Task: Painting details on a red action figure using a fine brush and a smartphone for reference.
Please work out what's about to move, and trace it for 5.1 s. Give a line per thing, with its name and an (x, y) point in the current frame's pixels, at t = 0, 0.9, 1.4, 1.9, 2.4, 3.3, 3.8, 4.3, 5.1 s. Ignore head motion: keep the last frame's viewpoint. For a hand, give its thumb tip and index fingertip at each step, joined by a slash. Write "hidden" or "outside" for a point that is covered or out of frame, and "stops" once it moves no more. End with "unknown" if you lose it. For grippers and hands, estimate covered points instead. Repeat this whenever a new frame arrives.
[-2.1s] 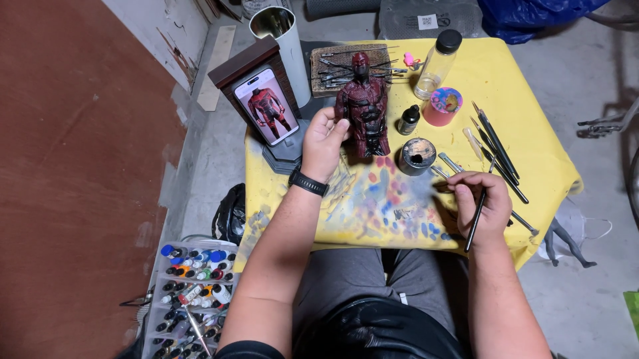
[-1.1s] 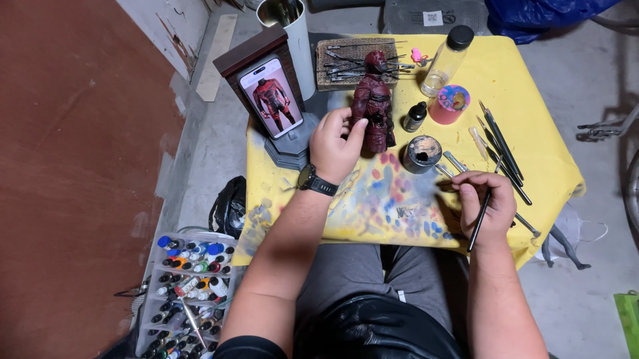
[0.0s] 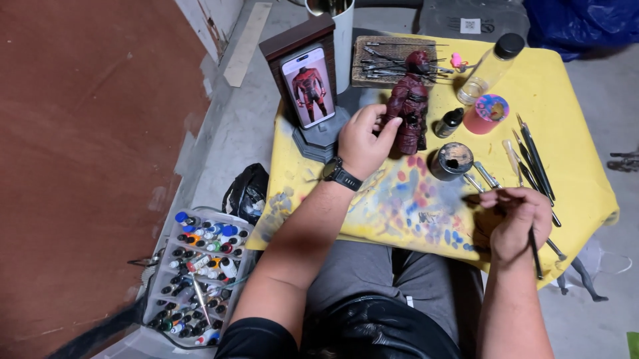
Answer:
dark red action figure: (410, 104) (411, 104) (410, 104) (411, 106) (411, 107) (417, 109) (411, 112) (404, 125) (406, 126)
long black paintbrush: (529, 231) (514, 219) (535, 206) (515, 186) (519, 188) (501, 190) (479, 201) stops
left hand: (397, 122)/(386, 110) (392, 119)/(389, 105) (392, 116)/(387, 106) (393, 117)/(389, 106) (394, 119)/(390, 108) (403, 121)/(396, 111) (399, 134)/(390, 131) (398, 148)/(386, 146) (397, 148)/(384, 150)
right hand: (529, 206)/(509, 191) (502, 198)/(510, 195) (509, 188)/(501, 184) (495, 174)/(486, 173) (495, 175)/(488, 173) (466, 167)/(473, 167) (455, 177)/(461, 179) (448, 173)/(454, 175) (448, 171)/(454, 175)

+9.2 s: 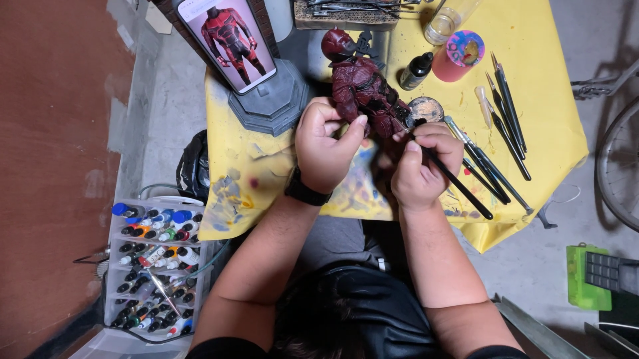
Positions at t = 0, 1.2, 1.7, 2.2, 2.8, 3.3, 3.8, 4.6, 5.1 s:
dark red action figure: (362, 86) (363, 85) (364, 86) (363, 86) (363, 85) (366, 94) (374, 100) stops
long black paintbrush: (446, 173) (448, 169) (451, 170) (451, 169) (454, 172) (461, 197) (462, 195) (445, 201) (444, 201)
right hand: (415, 138)/(421, 143) (417, 136)/(423, 141) (419, 138)/(425, 143) (418, 136)/(424, 143) (421, 140)/(427, 146) (425, 167)/(434, 168) (427, 165)/(436, 166) (406, 170)/(414, 168) (404, 170)/(412, 168)

